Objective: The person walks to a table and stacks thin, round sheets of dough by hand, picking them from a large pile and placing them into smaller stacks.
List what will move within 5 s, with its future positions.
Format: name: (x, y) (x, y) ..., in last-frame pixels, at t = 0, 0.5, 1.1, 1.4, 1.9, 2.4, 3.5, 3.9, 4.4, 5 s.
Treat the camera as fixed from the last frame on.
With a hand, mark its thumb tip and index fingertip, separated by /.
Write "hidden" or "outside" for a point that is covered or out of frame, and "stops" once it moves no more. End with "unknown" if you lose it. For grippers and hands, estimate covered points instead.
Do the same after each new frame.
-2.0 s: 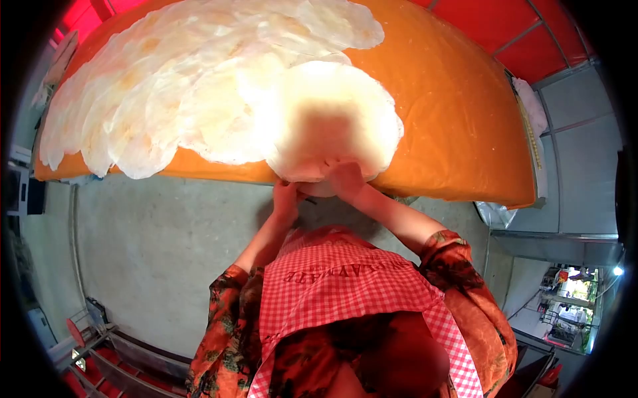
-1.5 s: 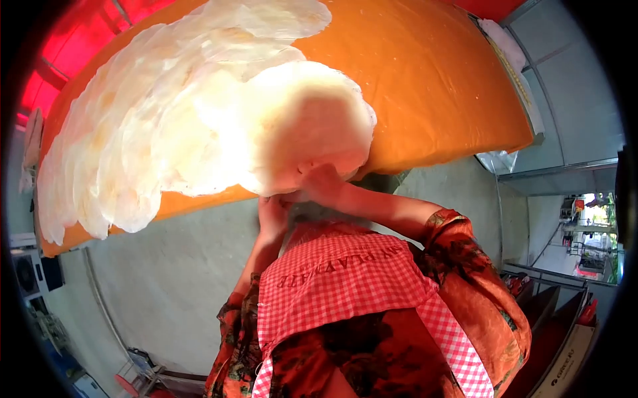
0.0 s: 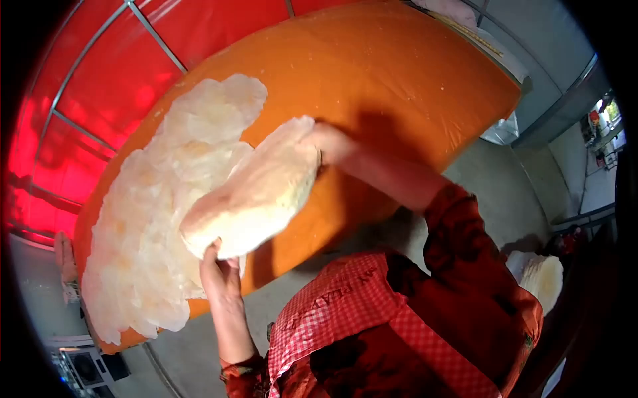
stack of round dough sheets: (254, 191) (327, 115) (331, 137) (329, 137) (324, 139) (324, 140) (311, 126) (287, 78) (324, 121) (328, 117)
left hand: (217, 241)/(212, 229) (310, 172)/(305, 169) (310, 169)/(309, 171) (309, 169)/(307, 170) (298, 171)/(299, 169) (291, 172)/(290, 169) (304, 139)/(288, 134) (282, 148)/(287, 150) (296, 149)/(293, 147) (287, 134)/(287, 135)
right hand: (303, 143)/(293, 141) (378, 111)/(369, 100) (363, 104)/(369, 110) (361, 109)/(369, 110) (367, 106)/(368, 104) (365, 107)/(368, 101) (283, 139)/(276, 120) (282, 30)/(274, 27) (371, 109)/(367, 105) (362, 89)/(359, 92)

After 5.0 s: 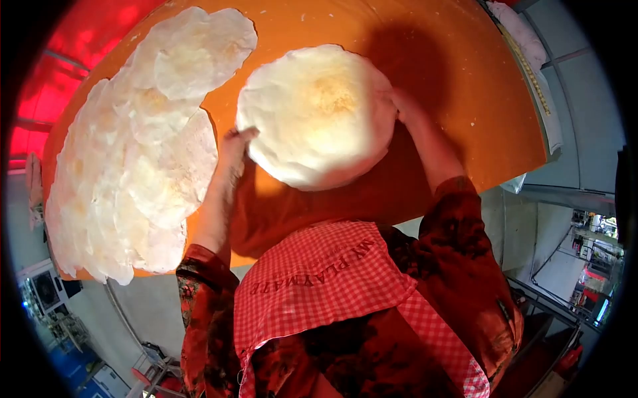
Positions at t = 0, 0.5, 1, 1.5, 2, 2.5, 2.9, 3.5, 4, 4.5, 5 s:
stack of round dough sheets: (316, 116) (320, 120) (323, 113) (333, 111) (327, 111) stops
left hand: (253, 129)/(254, 127) (265, 156)/(254, 149) (278, 150)/(271, 134) (265, 121)/(268, 119) (272, 129)/(271, 124) (274, 134)/(273, 128) stops
right hand: (378, 92)/(373, 92) (392, 101)/(381, 97) (387, 85)/(377, 81) (409, 104)/(396, 100) (392, 107)/(385, 110) (393, 113)/(386, 111) (392, 120)/(394, 117) (419, 136)/(421, 137) (398, 146)/(396, 148) (394, 130)/(389, 122) (384, 144)/(379, 133)

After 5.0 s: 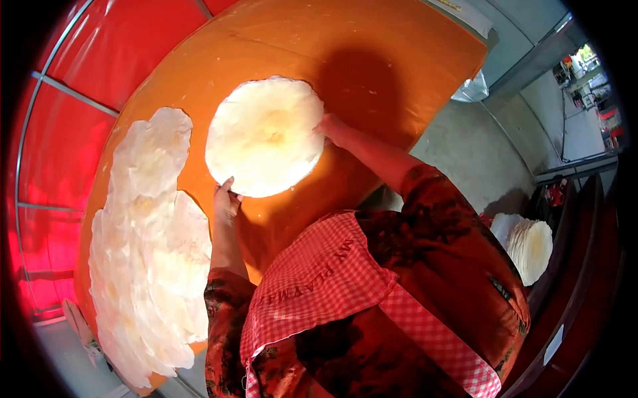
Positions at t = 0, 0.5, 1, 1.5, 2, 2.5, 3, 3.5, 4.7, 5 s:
stack of round dough sheets: hidden hidden hidden hidden (153, 152) (153, 152) (147, 162) (93, 163) (128, 199) (133, 202)
left hand: (232, 177)/(228, 175) (232, 177)/(228, 177) (232, 178)/(227, 175) (232, 179)/(228, 174) (244, 179)/(238, 178) (222, 213)/(218, 211) (229, 216)/(224, 213) (150, 247)/(150, 241) (140, 249)/(141, 246) (143, 244)/(142, 240)
right hand: (314, 131)/(307, 125) (310, 124)/(303, 118) (314, 120)/(317, 124) (307, 115)/(300, 118) (315, 114)/(310, 111) (184, 167)/(177, 156) (168, 178)/(159, 177) (93, 173)/(93, 168) (149, 210)/(147, 207) (155, 217)/(151, 214)

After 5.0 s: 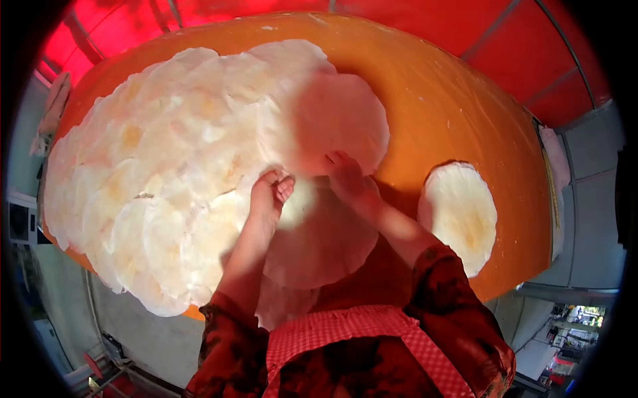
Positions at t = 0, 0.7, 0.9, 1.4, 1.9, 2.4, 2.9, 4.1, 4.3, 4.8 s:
stack of round dough sheets: (325, 124) (348, 139) (324, 178) (318, 234) (301, 251) (299, 249) (295, 259) (221, 299) (223, 294) (215, 299)
left hand: (276, 173)/(280, 167) (273, 217)/(269, 206) (266, 280)/(260, 272) (275, 281)/(269, 282) (267, 283)/(267, 279) (269, 281)/(270, 276) (270, 288)/(273, 277) (218, 319)/(222, 317) (217, 319)/(222, 315) (210, 324)/(216, 317)
right hand: (328, 169)/(326, 162) (363, 158)/(349, 150) (340, 199)/(341, 196) (327, 272)/(323, 269) (320, 280)/(311, 269) (308, 292)/(300, 280) (293, 298)/(292, 275) (235, 324)/(229, 316) (238, 323)/(232, 317) (237, 327)/(226, 313)

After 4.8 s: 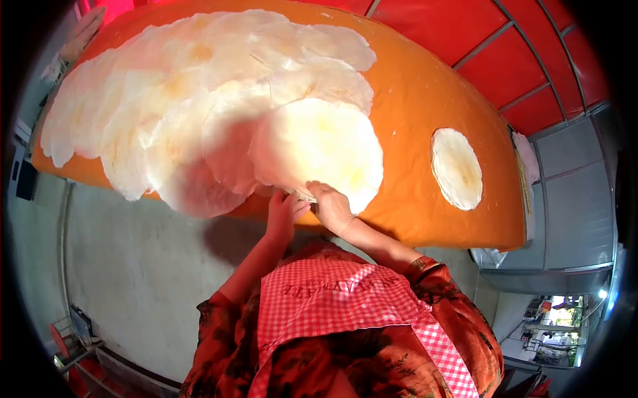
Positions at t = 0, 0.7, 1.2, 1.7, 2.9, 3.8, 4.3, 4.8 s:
stack of round dough sheets: (317, 154) (352, 36) (325, 81) (325, 83) (363, 2) (339, 36) (322, 5) (293, 36)
left hand: (295, 191)/(298, 188) (292, 125)/(289, 121) (294, 115)/(294, 118) (292, 111)/(290, 113) (310, 62)/(312, 63) (314, 48)/(318, 49) (268, 64)/(267, 64) (268, 63)/(272, 61)
right hand: (316, 201)/(310, 184) (350, 71)/(340, 69) (330, 114)/(323, 103) (314, 127)/(321, 107) outside (332, 63)/(334, 48) (322, 16)/(320, 15) (290, 50)/(289, 51)

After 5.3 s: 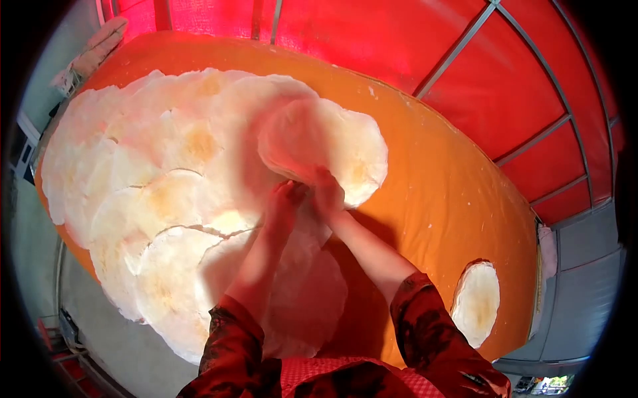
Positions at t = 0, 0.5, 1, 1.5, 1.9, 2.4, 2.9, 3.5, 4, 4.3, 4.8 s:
stack of round dough sheets: (323, 149) (288, 246) (277, 328) (273, 333) (262, 332) (258, 334) (290, 307) (303, 339) (306, 331) (306, 325) (308, 340)
left hand: (291, 183)/(298, 175) (197, 316)/(192, 308) (217, 349)/(210, 339) (223, 340)/(222, 341) (216, 359)/(217, 356) (207, 346)/(222, 344) (209, 334)/(228, 339) (256, 343)/(259, 328) (253, 355)/(252, 335) (253, 339)/(253, 319) (257, 365)/(263, 348)
right hand: (311, 182)/(311, 172) (331, 298)/(314, 287) (291, 351)/(284, 346) (271, 362)/(266, 359) (257, 371)/(257, 354) (249, 371)/(248, 356) (361, 333)/(359, 312) (284, 383)/(292, 368) (373, 317)/(385, 306) (365, 323)/(387, 309) (359, 303)/(383, 288)

